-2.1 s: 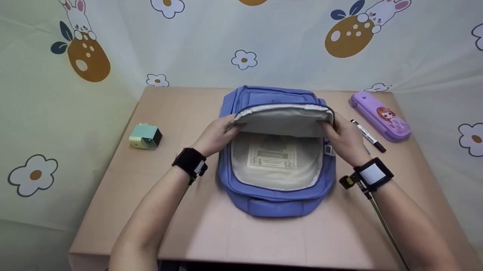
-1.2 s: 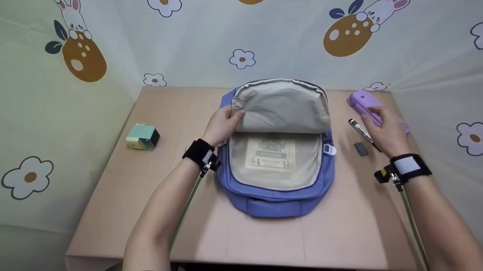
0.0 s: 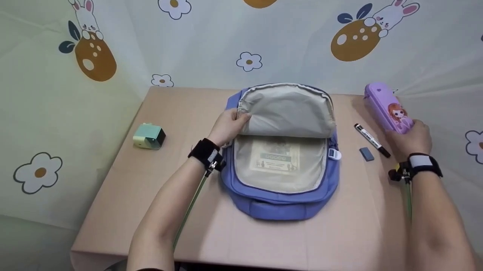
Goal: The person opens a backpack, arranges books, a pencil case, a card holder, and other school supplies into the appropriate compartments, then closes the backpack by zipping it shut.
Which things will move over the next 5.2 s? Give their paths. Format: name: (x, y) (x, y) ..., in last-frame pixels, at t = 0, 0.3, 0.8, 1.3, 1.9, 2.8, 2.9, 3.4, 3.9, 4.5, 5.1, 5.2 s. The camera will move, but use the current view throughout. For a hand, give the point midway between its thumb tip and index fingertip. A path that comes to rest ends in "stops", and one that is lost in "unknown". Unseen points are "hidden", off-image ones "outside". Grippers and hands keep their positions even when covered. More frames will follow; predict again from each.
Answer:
purple cartoon pencil case: (389, 109) (390, 90) (321, 121) (284, 151) (278, 142) (284, 144) stops
left hand: (244, 120) (245, 120) (246, 116) (247, 112) (247, 112) (247, 114) (247, 114) (247, 115) (246, 116) (171, 118) (151, 136) (155, 134)
right hand: (396, 128) (400, 113) (341, 138) (305, 157) (298, 149) (331, 129) (337, 121) (318, 123) stops

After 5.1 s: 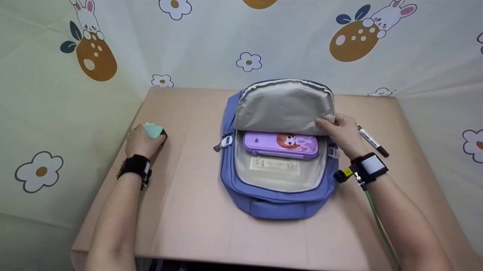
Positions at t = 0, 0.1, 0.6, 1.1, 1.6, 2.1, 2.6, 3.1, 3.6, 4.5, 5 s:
mint green pencil sharpener: (153, 132) (156, 132) (207, 134) (268, 168) (280, 170) (283, 162) (282, 153) (281, 155) (281, 155) hidden hidden
left hand: (152, 135) (155, 134) (207, 135) (269, 169) (280, 171) (282, 162) (279, 155) (273, 134) (256, 137) (254, 177) (255, 187)
right hand: (314, 122) (314, 122) (314, 121) (314, 122) (314, 121) (315, 118) (315, 118) (316, 122) (320, 137) (306, 180) (304, 189)

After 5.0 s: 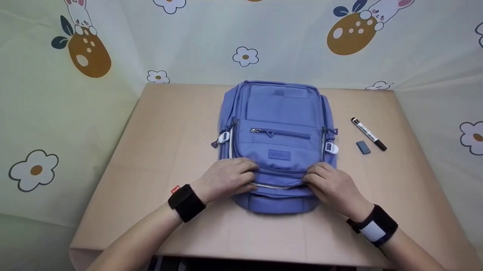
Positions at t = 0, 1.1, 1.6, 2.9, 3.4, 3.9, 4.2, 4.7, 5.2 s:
left hand: (253, 182) (274, 175) (285, 164) (314, 179) (307, 182) (307, 182) (308, 181) (297, 183) (297, 180)
right hand: (302, 183) (296, 188) (310, 167) (324, 130) (326, 134) (324, 153) (322, 157) (323, 156) (327, 161)

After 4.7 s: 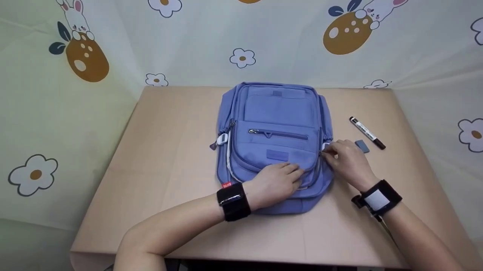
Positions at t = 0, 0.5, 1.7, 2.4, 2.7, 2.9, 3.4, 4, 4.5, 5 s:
left hand: (295, 184) (296, 181) (280, 184) (257, 181) (256, 181) (256, 181) (255, 183) (228, 175) stops
right hand: (322, 156) (325, 161) (318, 187) (320, 189) (318, 191) (307, 195) (285, 194) (286, 194) (277, 194) (246, 189)

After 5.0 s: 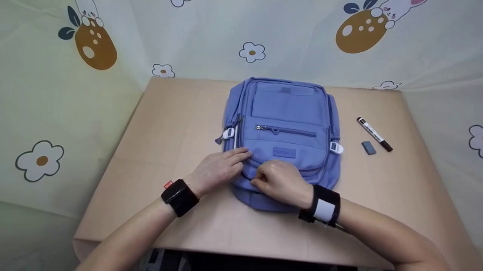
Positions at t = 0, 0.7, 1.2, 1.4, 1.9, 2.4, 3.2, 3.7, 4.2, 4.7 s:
left hand: (235, 168) (258, 188) (251, 182) (244, 181) (239, 183) (230, 175) (226, 165) (228, 160) (227, 148) (226, 142)
right hand: (252, 185) (260, 185) (282, 184) (282, 187) (284, 186) (285, 186) (274, 184) (258, 180) stops

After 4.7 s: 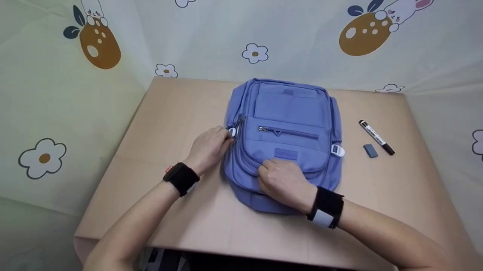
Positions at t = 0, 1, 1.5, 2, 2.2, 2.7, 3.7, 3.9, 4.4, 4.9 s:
left hand: (228, 143) (229, 129) (231, 117) (230, 119) (231, 120) (232, 115) (238, 117) (239, 115) (237, 115) (236, 125)
right hand: (260, 178) (246, 171) (246, 171) (250, 170) (263, 155) (280, 155) unknown

